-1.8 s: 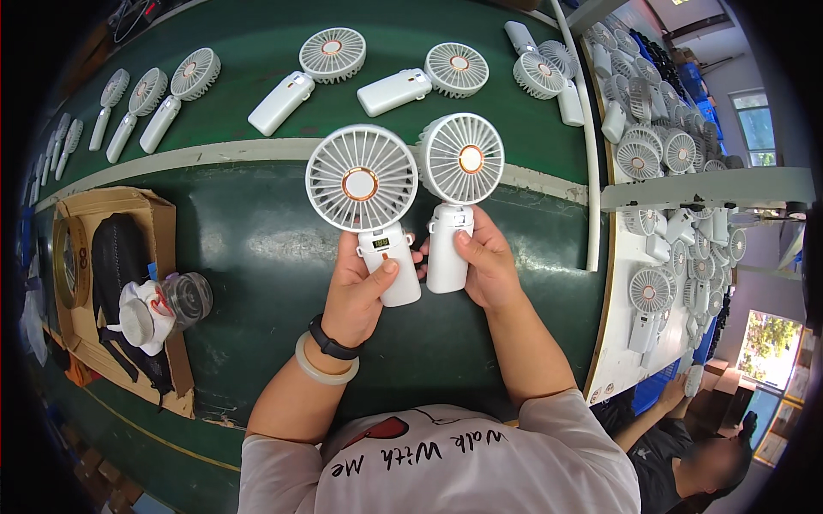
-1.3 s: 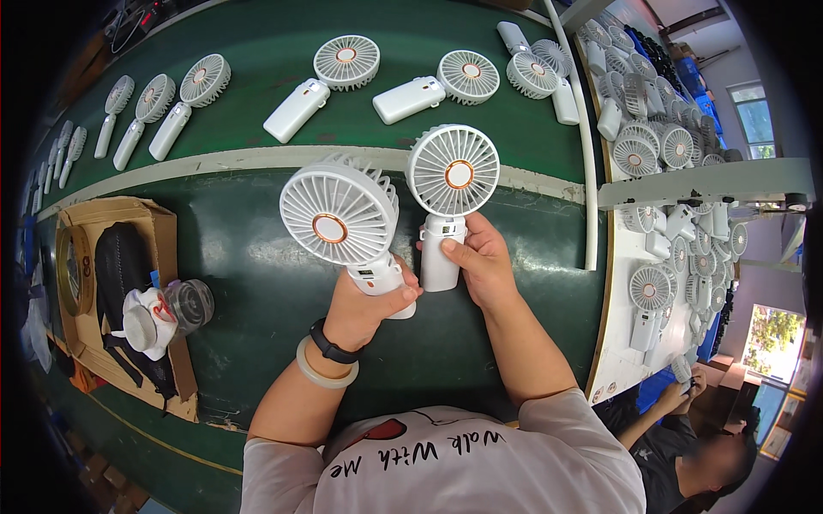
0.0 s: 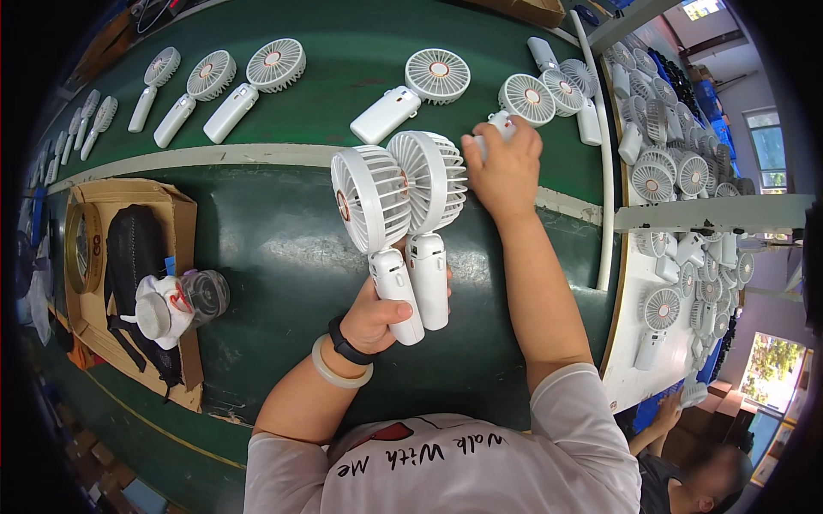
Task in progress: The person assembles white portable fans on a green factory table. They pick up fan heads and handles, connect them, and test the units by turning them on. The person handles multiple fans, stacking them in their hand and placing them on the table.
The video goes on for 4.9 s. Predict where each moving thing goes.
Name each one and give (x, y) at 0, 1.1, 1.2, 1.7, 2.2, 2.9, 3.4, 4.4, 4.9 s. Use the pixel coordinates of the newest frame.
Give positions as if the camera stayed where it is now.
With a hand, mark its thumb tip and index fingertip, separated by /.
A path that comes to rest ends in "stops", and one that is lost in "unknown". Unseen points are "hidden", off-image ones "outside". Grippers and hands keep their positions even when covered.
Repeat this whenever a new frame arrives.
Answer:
white handheld fan: (382, 242) (357, 252) (353, 253) (339, 255) (332, 267) (291, 292) (424, 304) (469, 284) (578, 344)
white handheld fan: (426, 229) (402, 230) (398, 228) (384, 236) (377, 242) (338, 273) (400, 252) (410, 263) (535, 315)
white handheld fan: (507, 118) (494, 226) (493, 225) (462, 238) (456, 243) (373, 292) (314, 248) (306, 278) (482, 318)
left hand: (412, 310)/(428, 233) (400, 318)/(407, 235) (395, 317)/(403, 234) (381, 328)/(388, 240) (381, 339)/(386, 256) (335, 367)/(363, 261) (418, 362)/(398, 294) (345, 330)/(345, 306) (346, 244)/(337, 231)
right hand: (467, 144)/(482, 127) (526, 235)/(466, 221) (521, 234)/(464, 220) (456, 261)/(454, 224) (448, 261)/(449, 230) (416, 318)/(400, 258) (369, 374)/(370, 267) (483, 336)/(389, 268) (590, 421)/(504, 295)

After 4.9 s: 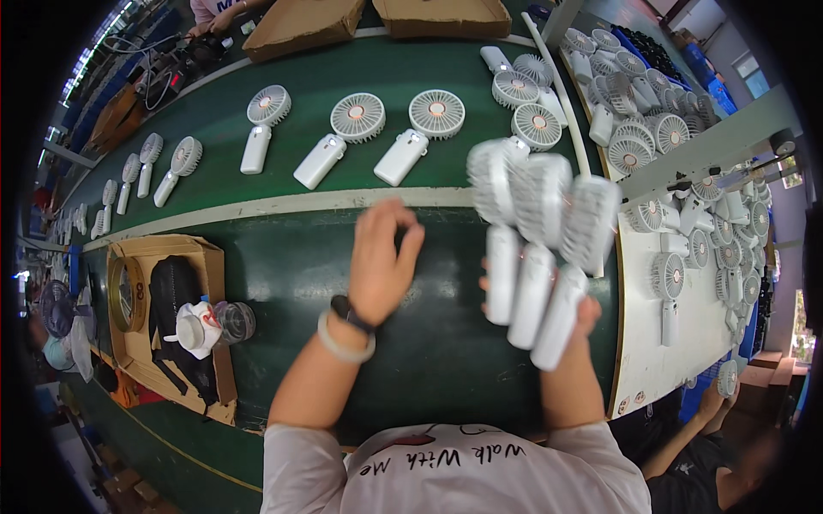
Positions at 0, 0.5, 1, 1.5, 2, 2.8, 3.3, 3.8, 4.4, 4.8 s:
white handheld fan: (575, 266) (648, 329) (634, 278) stops
white handheld fan: (539, 247) (661, 307) (654, 264) stops
white handheld fan: (500, 227) (675, 290) (685, 257) hidden hidden hidden hidden hidden hidden hidden
white handheld fan: (526, 139) (526, 139) (526, 139) (492, 138) (507, 144) (436, 196) (430, 199) (417, 217) (417, 218) (394, 236)
white handheld fan: (420, 132) (458, 155) (400, 241) (385, 240) (384, 246) (373, 249) (362, 242) (346, 245) (355, 251) (348, 250)
left hand: (413, 231)/(406, 223) (423, 184)/(462, 181) (414, 283)/(411, 245) (397, 266)/(397, 239) (404, 273)/(397, 233) (395, 275)/(383, 238) (381, 268)/(372, 234) (397, 286)/(388, 262) (397, 298)/(393, 236) (382, 296)/(388, 232)
right hand: (590, 303)/(519, 242) (636, 358)/(664, 326) (587, 258)/(597, 239) (478, 171)/(487, 148) (517, 169)/(527, 155) (445, 244)/(445, 200) (477, 206)/(433, 207) (428, 241)/(430, 210) (427, 242)/(430, 209) (410, 260)/(414, 218)

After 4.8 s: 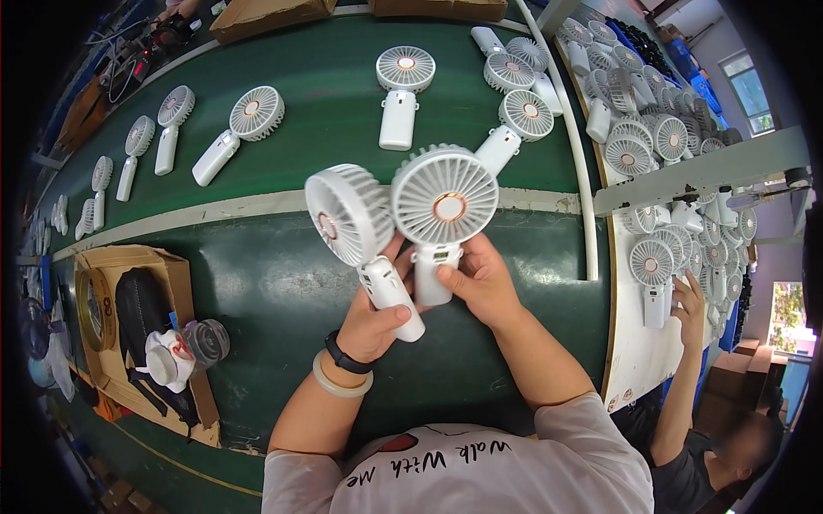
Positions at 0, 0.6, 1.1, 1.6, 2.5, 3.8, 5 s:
white handheld fan: (441, 235) (371, 238) (358, 244) (362, 241) (344, 240) (436, 235) (601, 327)
white handheld fan: (368, 254) (334, 262) (326, 269) (333, 268) (318, 267) (485, 262) (609, 320)
white handheld fan: (403, 93) (403, 93) (430, 88) (435, 211) (426, 223) (378, 223) (568, 343)
white handheld fan: (239, 132) (239, 132) (239, 132) (239, 132) (239, 132) (239, 132) (306, 360)
left hand: (412, 310)/(407, 235) (358, 337)/(385, 243) (356, 342)/(378, 247) (365, 334)/(380, 251) (354, 334)/(366, 254) (449, 346)/(428, 279) (313, 324)/(368, 282)
right hand: (438, 267)/(438, 219) (408, 329)/(384, 304) (415, 129)/(425, 103) (481, 255)/(440, 221) (435, 252)/(430, 224) (486, 308)/(424, 235) (625, 359)/(551, 262)

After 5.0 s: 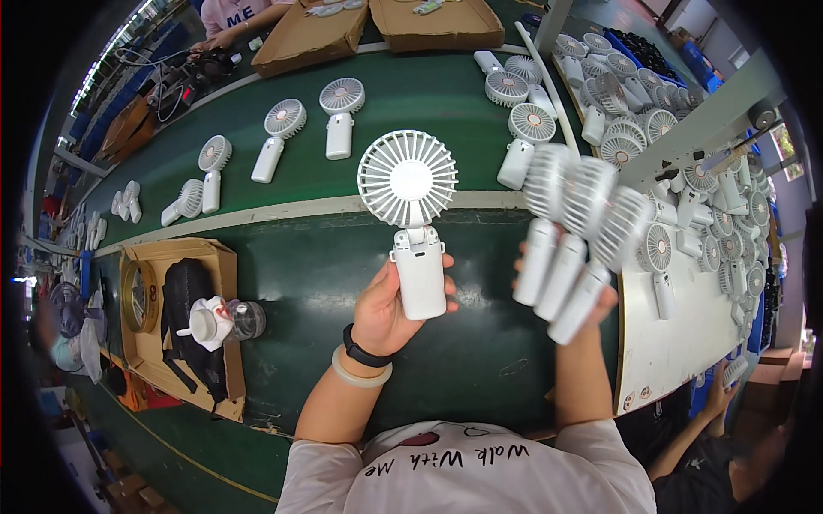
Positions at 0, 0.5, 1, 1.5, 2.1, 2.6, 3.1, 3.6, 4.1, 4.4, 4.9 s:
white handheld fan: (575, 235) (719, 291) hidden hidden hidden hidden hidden hidden hidden hidden hidden
white handheld fan: (601, 263) (707, 313) hidden hidden hidden hidden hidden hidden hidden hidden hidden
white handheld fan: (525, 143) (525, 143) (525, 143) (519, 137) (487, 180) (476, 186) (455, 201) (457, 203) (457, 202) (409, 207) (394, 216)
white handheld fan: (544, 222) (729, 280) hidden hidden hidden hidden hidden hidden hidden hidden hidden
white handheld fan: (414, 224) (445, 257) (410, 221) (387, 214) (382, 212) (384, 215) (385, 215) (369, 219) (376, 222) (367, 220) (355, 225)
left hand: (389, 261)/(428, 236) (461, 288)/(455, 254) (430, 251)/(424, 222) (413, 240)/(408, 213) (405, 238)/(401, 212) (402, 242)/(399, 218) (426, 268)/(413, 239) (413, 270)/(407, 243) (416, 278)/(411, 235) (401, 274)/(406, 219) (388, 281)/(397, 223)
right hand: (616, 291)/(554, 227) (732, 307)/(720, 299) (695, 269)/(712, 260) (490, 164)/(497, 151) (500, 211)/(469, 183) (508, 193)/(454, 189) (453, 218)/(453, 200) (450, 224)/(451, 200) (450, 223)/(450, 201) (409, 282)/(419, 211) (404, 280)/(407, 216)

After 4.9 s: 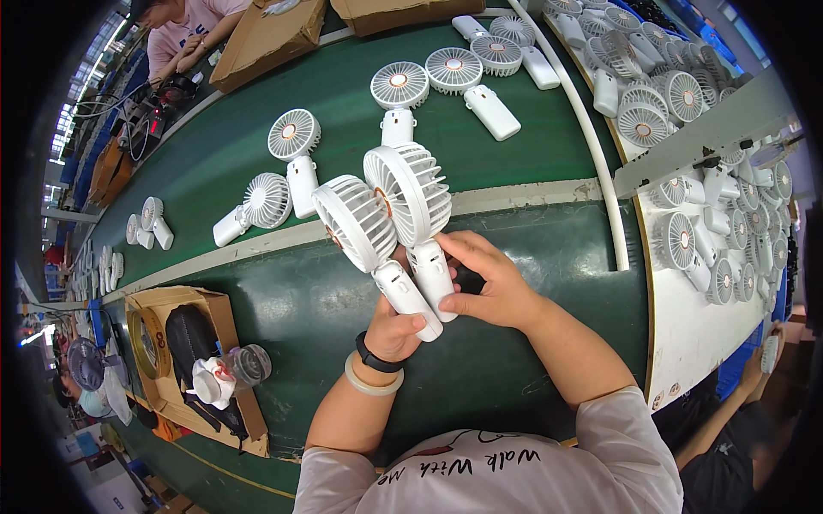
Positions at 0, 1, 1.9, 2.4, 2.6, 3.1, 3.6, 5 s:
white handheld fan: (419, 235) (343, 225) (361, 223) (384, 222) (389, 222) (417, 229) (512, 177) (543, 228)
white handheld fan: (378, 261) (353, 263) (347, 252) (356, 253) (358, 254) (398, 266) (543, 194) (569, 244)
white handheld fan: (399, 109) (412, 104) (461, 201) (455, 208) (459, 209) (423, 192) (469, 176) (506, 215)
white handheld fan: (251, 211) (251, 211) (251, 211) (251, 211) (251, 211) (251, 211) (370, 175) (406, 258)
left hand: (425, 318)/(422, 240) (415, 287)/(387, 249) (387, 303)/(383, 231) (404, 303)/(388, 230) (411, 304)/(397, 236) (452, 311)/(433, 247) (346, 195)/(326, 159) (397, 301)/(414, 260)
right hand: (441, 308)/(435, 235) (429, 145)/(447, 105) (493, 219)/(469, 206) (460, 242)/(453, 210) (461, 243)/(456, 209) (452, 286)/(442, 212) (570, 206)/(488, 182) (564, 292)/(516, 231)

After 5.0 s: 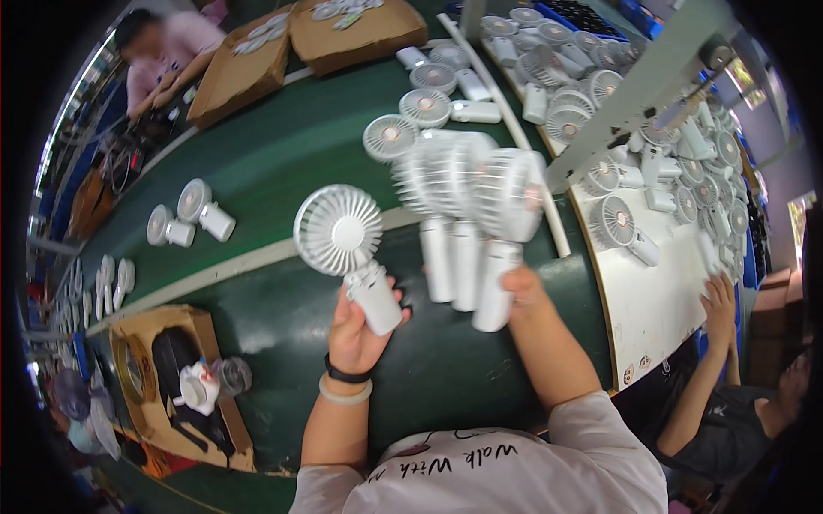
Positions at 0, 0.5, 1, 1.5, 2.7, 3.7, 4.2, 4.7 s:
white handheld fan: (463, 221) (684, 260) hidden hidden hidden hidden hidden hidden
white handheld fan: (503, 239) (669, 273) hidden hidden hidden hidden hidden hidden
white handheld fan: (431, 215) (696, 248) hidden hidden hidden hidden hidden hidden
white handheld fan: (414, 139) (414, 139) (414, 139) (414, 139) (389, 220) (396, 223) (285, 309) (271, 331)
white handheld fan: (355, 262) (374, 246) (385, 249) (379, 274) (385, 270) (369, 280) (411, 326) (368, 304)
left hand: (354, 306)/(367, 270) (349, 302)/(362, 262) (360, 303)/(371, 265) (379, 298)/(368, 272) (375, 298)/(362, 268) (394, 322)/(375, 284) (420, 370)/(425, 336) (397, 324)/(376, 283)
right hand: (501, 280)/(456, 237) (692, 254)/(682, 249) (672, 230)/(687, 221) (449, 190)/(450, 152) (445, 231)/(404, 229) (428, 243)/(397, 237) (316, 298)/(311, 280) (449, 145)/(453, 113)

